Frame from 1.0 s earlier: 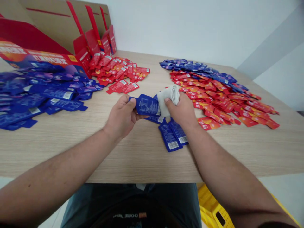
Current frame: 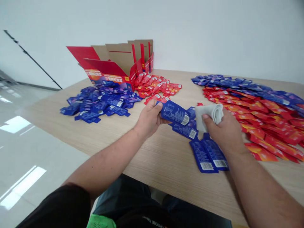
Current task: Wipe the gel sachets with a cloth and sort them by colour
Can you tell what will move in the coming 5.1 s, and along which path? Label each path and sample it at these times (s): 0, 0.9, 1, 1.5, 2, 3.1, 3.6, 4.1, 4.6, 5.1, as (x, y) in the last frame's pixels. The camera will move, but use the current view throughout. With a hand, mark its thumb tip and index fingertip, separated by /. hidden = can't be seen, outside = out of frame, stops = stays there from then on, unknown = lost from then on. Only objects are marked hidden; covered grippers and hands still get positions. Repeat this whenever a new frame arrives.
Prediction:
folded white cloth: (209, 117) (202, 121) (203, 119) (215, 112) (212, 112) (187, 125) (188, 123) (195, 119) (214, 112) (197, 120)
blue gel sachet: (185, 131) (185, 131) (185, 131) (185, 131) (184, 126) (175, 127) (177, 123) (179, 119) (184, 123) (180, 125)
left hand: (164, 103)/(161, 107) (108, 91)/(94, 91) (110, 91)/(94, 91) (170, 124)/(173, 117) (174, 128)/(171, 125) (180, 125)/(172, 124) (178, 123)/(170, 121) (175, 119)/(168, 119) (177, 121)/(168, 120) (178, 123)/(170, 122)
right hand: (206, 115)/(209, 115) (198, 119)/(201, 117) (199, 118)/(203, 116) (211, 111)/(213, 110) (208, 112)/(211, 111) (189, 121)/(192, 119) (185, 124)/(190, 121) (189, 122)/(193, 120) (204, 113)/(204, 111) (196, 118)/(196, 115)

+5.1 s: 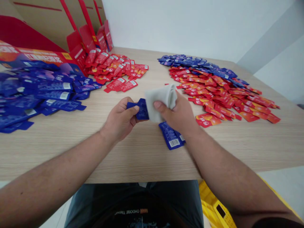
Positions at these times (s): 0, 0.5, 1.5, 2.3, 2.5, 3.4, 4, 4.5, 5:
folded white cloth: (160, 101) (168, 103) (151, 111) (155, 105) (159, 102) (170, 94) (171, 98) (165, 104) (161, 107)
blue gel sachet: (142, 110) (139, 111) (142, 99) (139, 107) (146, 110) (141, 102) (136, 101) (36, 66) hidden
left hand: (140, 108)/(131, 108) (130, 96)/(128, 93) (122, 90)/(127, 106) (142, 106)/(139, 109) (144, 107)/(142, 112) (126, 94)/(132, 94) (121, 92)/(122, 97) (16, 54)/(21, 52) unknown
right hand: (158, 99)/(159, 96) (170, 97)/(156, 101) (153, 111)/(148, 107) (149, 107)/(152, 104) (152, 102)/(158, 101) (163, 93)/(165, 91) (164, 98)/(167, 94) (160, 103)/(164, 102) (158, 107)/(162, 107)

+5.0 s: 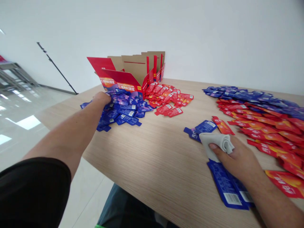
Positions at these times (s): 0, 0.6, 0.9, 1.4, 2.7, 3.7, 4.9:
folded white cloth: (216, 144) (247, 130) (245, 129) (239, 129) (226, 134) (217, 137) (231, 134)
blue gel sachet: (227, 186) (227, 186) (226, 183) (226, 193) (209, 142) (208, 140) (206, 136)
right hand: (212, 143)/(216, 144) (241, 129)/(240, 125) (242, 128)/(240, 125) (238, 128)/(236, 126) (217, 136)/(218, 133) (214, 137)/(214, 133) (225, 133)/(224, 128)

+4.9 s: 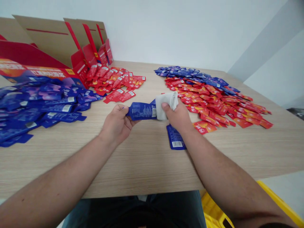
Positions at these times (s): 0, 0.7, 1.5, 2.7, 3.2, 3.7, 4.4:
folded white cloth: (166, 104) (158, 109) (170, 108) (148, 119) (160, 109) (172, 101) (169, 103)
blue gel sachet: (142, 111) (141, 115) (140, 111) hidden (146, 116) (147, 113) (144, 111)
left hand: (129, 108)/(127, 109) (130, 107)/(126, 109) (136, 107)/(130, 109) (145, 117)/(144, 119) (142, 116)/(138, 119) (134, 109)/(131, 112) (131, 108)/(133, 106)
right hand: (161, 105)/(163, 101) (156, 108)/(160, 105) (172, 101)/(158, 103) (148, 116)/(152, 115) (155, 109)/(158, 107) (167, 99)/(166, 97) (164, 102)/(164, 101)

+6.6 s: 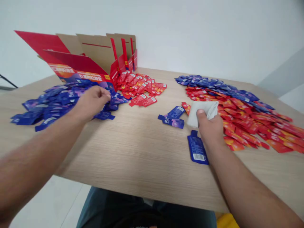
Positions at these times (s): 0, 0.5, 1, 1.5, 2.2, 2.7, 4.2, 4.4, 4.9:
folded white cloth: (202, 112) (202, 109) (202, 109) (188, 117) (185, 118) (168, 132) (201, 122) (190, 124) (189, 122)
blue gel sachet: (173, 122) (173, 121) (168, 130) (171, 128) (172, 127) (173, 122) (178, 125) (174, 128) (173, 125)
left hand: (111, 98)/(109, 96) (164, 122)/(160, 116) (155, 131)/(154, 131) (163, 125)/(161, 127) (167, 125)/(161, 127) (166, 127)/(160, 126) (164, 131)/(164, 130) (164, 132)/(165, 131) (167, 125)/(164, 123)
right hand: (198, 110)/(198, 109) (201, 107)/(199, 107) (201, 107)/(199, 105) (184, 117)/(184, 116) (178, 120)/(180, 118) (170, 130)/(173, 126) (204, 116)/(182, 114) (193, 120)/(180, 117) (187, 120)/(181, 116)

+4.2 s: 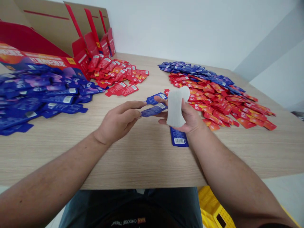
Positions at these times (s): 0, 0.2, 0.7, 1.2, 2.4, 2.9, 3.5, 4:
folded white cloth: (177, 106) (167, 109) (167, 107) (157, 108) (178, 97) (173, 104) (169, 108) (176, 102)
blue gel sachet: (153, 111) (150, 115) (148, 111) (145, 116) (148, 110) (128, 101) outside hidden
left hand: (141, 120)/(140, 118) (141, 121)/(141, 119) (143, 112)/(141, 111) (145, 116)/(140, 118) (138, 111)/(132, 112) (114, 99)/(109, 103) outside (9, 63)/outside
right hand: (179, 99)/(160, 99) (168, 104)/(158, 103) (163, 105)/(159, 102) (154, 109)/(159, 110) (169, 97)/(169, 97) (168, 101)/(171, 103) (164, 106)/(168, 108) (172, 100)/(175, 100)

